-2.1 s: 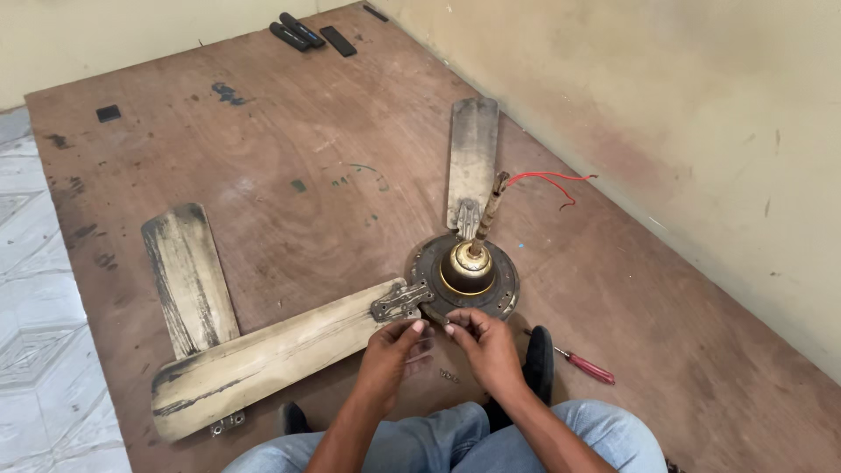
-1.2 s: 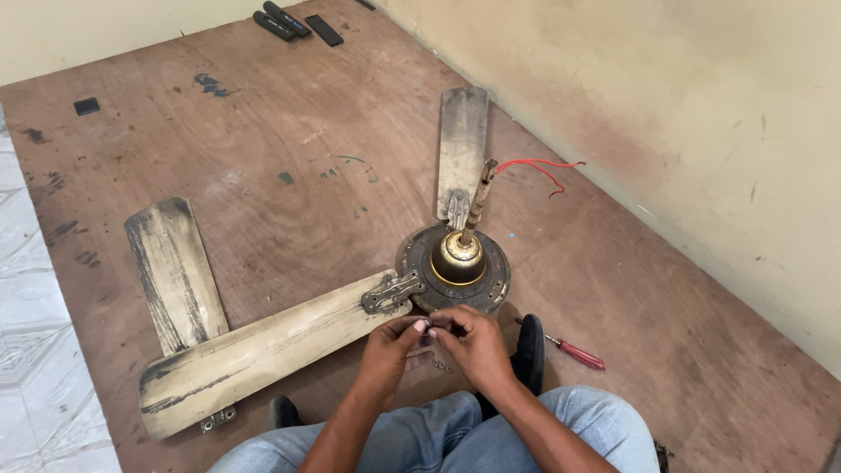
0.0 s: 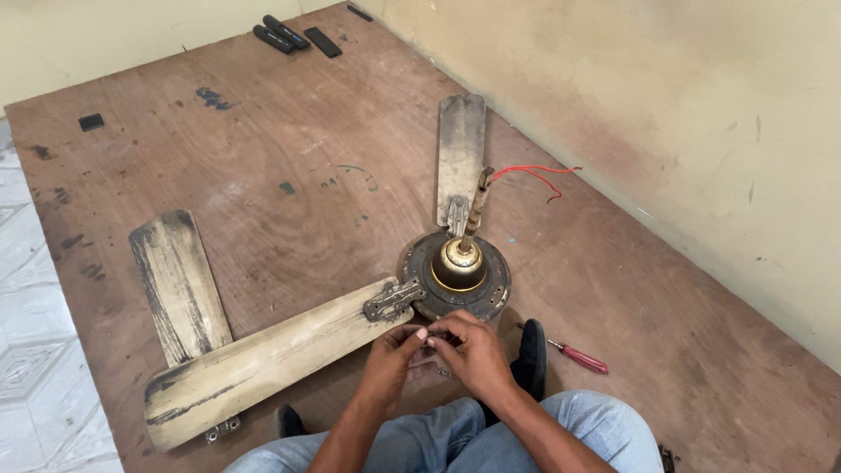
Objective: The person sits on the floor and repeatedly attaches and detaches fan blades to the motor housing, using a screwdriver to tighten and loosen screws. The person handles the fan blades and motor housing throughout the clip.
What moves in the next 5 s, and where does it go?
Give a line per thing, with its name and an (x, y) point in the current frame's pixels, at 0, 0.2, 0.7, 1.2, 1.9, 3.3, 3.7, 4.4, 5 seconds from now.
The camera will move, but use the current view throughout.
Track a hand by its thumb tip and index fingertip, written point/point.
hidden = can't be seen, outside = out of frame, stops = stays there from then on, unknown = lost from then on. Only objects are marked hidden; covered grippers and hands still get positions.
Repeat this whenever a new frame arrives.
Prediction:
small metal screw: (428, 338) (428, 337) (425, 336) (428, 334) (425, 336) (443, 247) (436, 257) (432, 266) (434, 270)
left hand: (423, 331)/(431, 332) (422, 331)/(429, 332) (421, 329)/(432, 336) (422, 330)/(435, 336) (421, 329)/(432, 333) (424, 258)/(423, 238) (432, 265)/(432, 247) (425, 261)/(438, 263) (427, 263)/(437, 267)
right hand: (432, 342)/(431, 328) (432, 341)/(432, 328) (431, 342)/(429, 326) (436, 337)/(432, 325) (431, 341)/(430, 325) (454, 244)/(442, 247) (443, 257)/(436, 268) (437, 273)/(432, 255) (439, 275)/(433, 257)

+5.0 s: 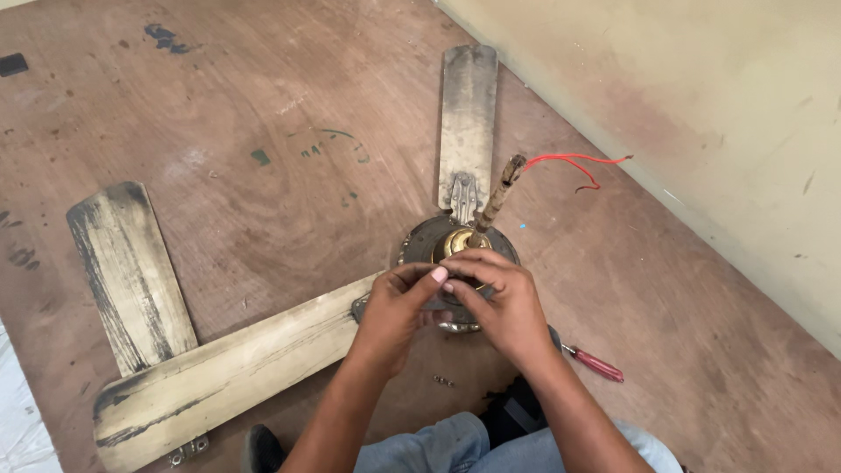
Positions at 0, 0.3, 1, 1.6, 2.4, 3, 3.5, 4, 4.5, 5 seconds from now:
cream fan blade with metal bracket: (250, 364) (250, 364) (250, 364) (246, 363) (216, 317) (249, 322) (231, 327) (233, 326) (233, 324) (239, 358)
small metal screw: (445, 279) (433, 299) hidden hidden hidden hidden hidden hidden hidden hidden
left hand: (438, 270)/(449, 273) (426, 296)/(437, 301) (382, 327)/(385, 343) (332, 329)/(324, 326) (334, 309)/(330, 287) (340, 313)/(336, 301) (334, 313)/(330, 299) (335, 314)/(333, 298) (336, 312)/(332, 295) (286, 314)/(307, 286)
right hand: (453, 286)/(445, 262) (443, 307)/(440, 294) (432, 379)/(430, 370) (433, 380)/(427, 362) (491, 290)/(473, 289) (491, 288)/(477, 285) (490, 287)/(482, 293) (489, 288)/(485, 290) (488, 289)/(480, 283) (490, 309)/(481, 301)

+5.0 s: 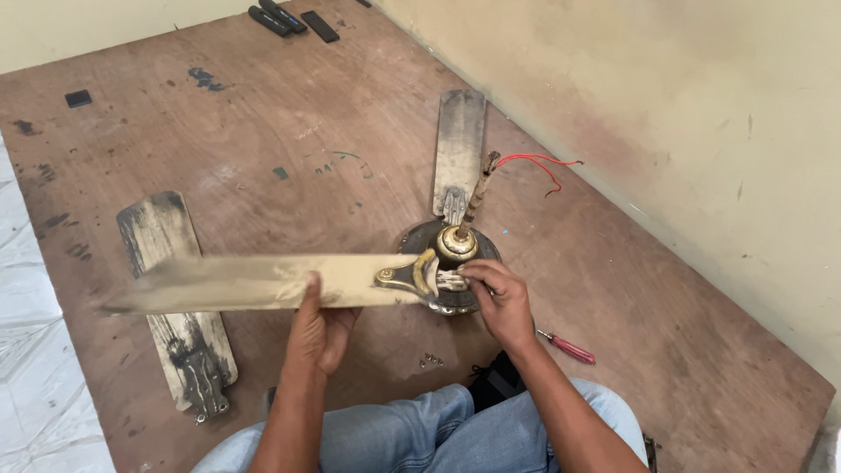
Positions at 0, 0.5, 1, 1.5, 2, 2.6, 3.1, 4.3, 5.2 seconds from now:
cream fan blade with metal bracket: (286, 282) (269, 269) (283, 242) (282, 264) (276, 259) (270, 256) (293, 278) (270, 260) (263, 259)
left hand: (314, 275)/(329, 263) (332, 276)/(332, 266) (357, 291)/(357, 271) (370, 290)/(382, 281) (369, 288)/(382, 281) (369, 288)/(382, 280) (322, 281)/(355, 272) (347, 286)/(341, 267) (345, 282)/(346, 266)

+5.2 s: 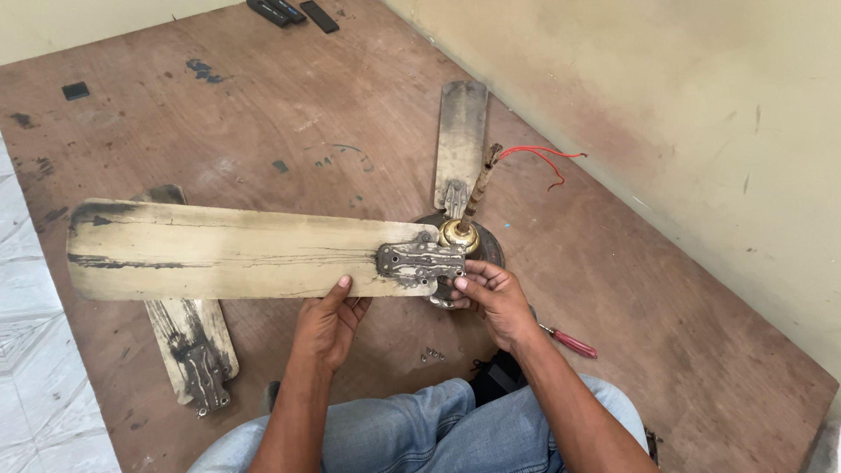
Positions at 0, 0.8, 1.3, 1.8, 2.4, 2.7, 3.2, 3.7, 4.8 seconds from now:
cream fan blade with metal bracket: (263, 255) (261, 254) (266, 250) (250, 248) (274, 264) (259, 258) (299, 260) (197, 229) (193, 287)
left hand: (346, 277)/(347, 262) (346, 277)/(345, 261) (349, 277)/(351, 262) (343, 274)/(347, 257) (350, 278)/(351, 257) (347, 278)/(351, 259) (352, 277)/(383, 286) (231, 285)/(186, 283) (271, 286)/(244, 273)
right hand: (460, 281)/(454, 267) (459, 281)/(454, 267) (449, 293)/(458, 245) (462, 278)/(461, 256) (480, 271)/(481, 248) (461, 279)/(448, 274) (427, 325)/(414, 306) (424, 325)/(424, 283) (435, 344)/(435, 325)

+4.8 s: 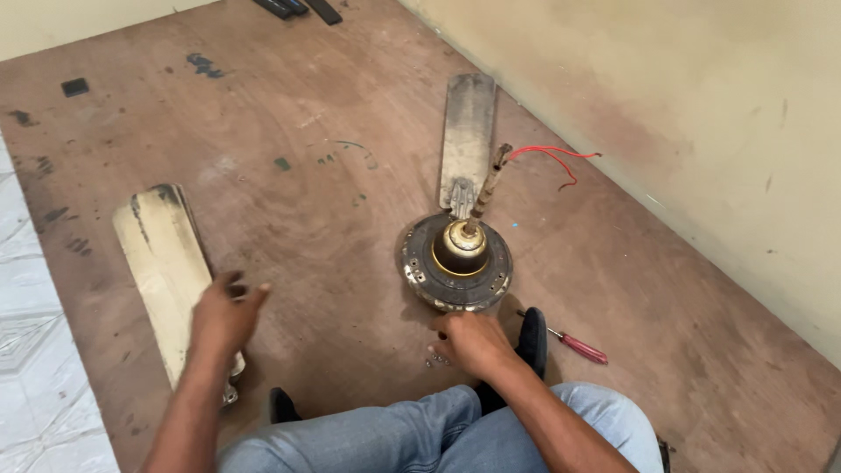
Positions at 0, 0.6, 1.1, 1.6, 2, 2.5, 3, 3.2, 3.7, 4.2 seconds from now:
ceiling fan motor with rod and one blade: (457, 260) (461, 250) (467, 251) (464, 255) (461, 256) (464, 250) stops
red-handled screwdriver: (576, 344) (576, 344) (576, 344) (576, 344) (576, 344) (576, 344) (578, 344) (578, 336) (577, 249) (437, 228)
left hand: (265, 288)/(238, 274) (411, 271)/(409, 276) (443, 296)/(441, 299) (356, 287)/(361, 296) (310, 283)/(317, 277) (328, 311)/(337, 305) (341, 317)/(348, 313) (344, 320)/(353, 317) (387, 260)/(387, 248) (444, 253)/(441, 231)
right hand: (433, 349)/(434, 329) (467, 319)/(473, 299) (465, 324)/(471, 297) (470, 326)/(499, 286) (474, 325)/(495, 287) (543, 296)/(548, 274) (592, 364)/(599, 352) (591, 350)/(601, 340) (599, 256)/(607, 239) (443, 243)/(441, 217)

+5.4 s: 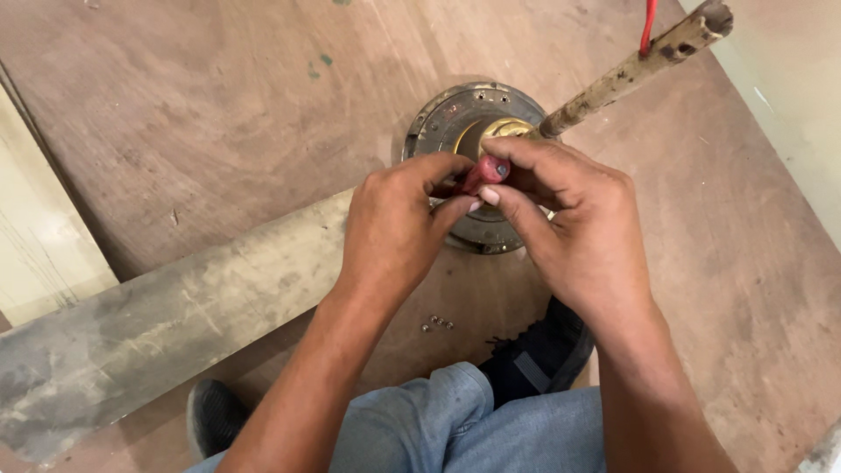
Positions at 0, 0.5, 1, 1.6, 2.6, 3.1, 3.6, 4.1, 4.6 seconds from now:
red-handled screwdriver: (484, 175) (478, 179) (479, 178) (488, 175) (487, 181) (491, 181) (490, 183) (482, 192) (482, 194)
left hand: (474, 205)/(469, 163) (468, 202)/(470, 163) (470, 205)/(468, 166) (469, 206)/(480, 165) (475, 206)/(478, 170) (476, 222)/(476, 167) (470, 208)/(476, 162) (470, 211)/(467, 177) (467, 214)/(470, 188)
right hand: (487, 190)/(487, 142) (481, 192)/(486, 148) (476, 198)/(475, 146) (474, 192)/(490, 156) (470, 193)/(484, 157) (478, 195)/(489, 154) (475, 202)/(480, 157) (473, 208)/(483, 173) (475, 213)/(477, 167)

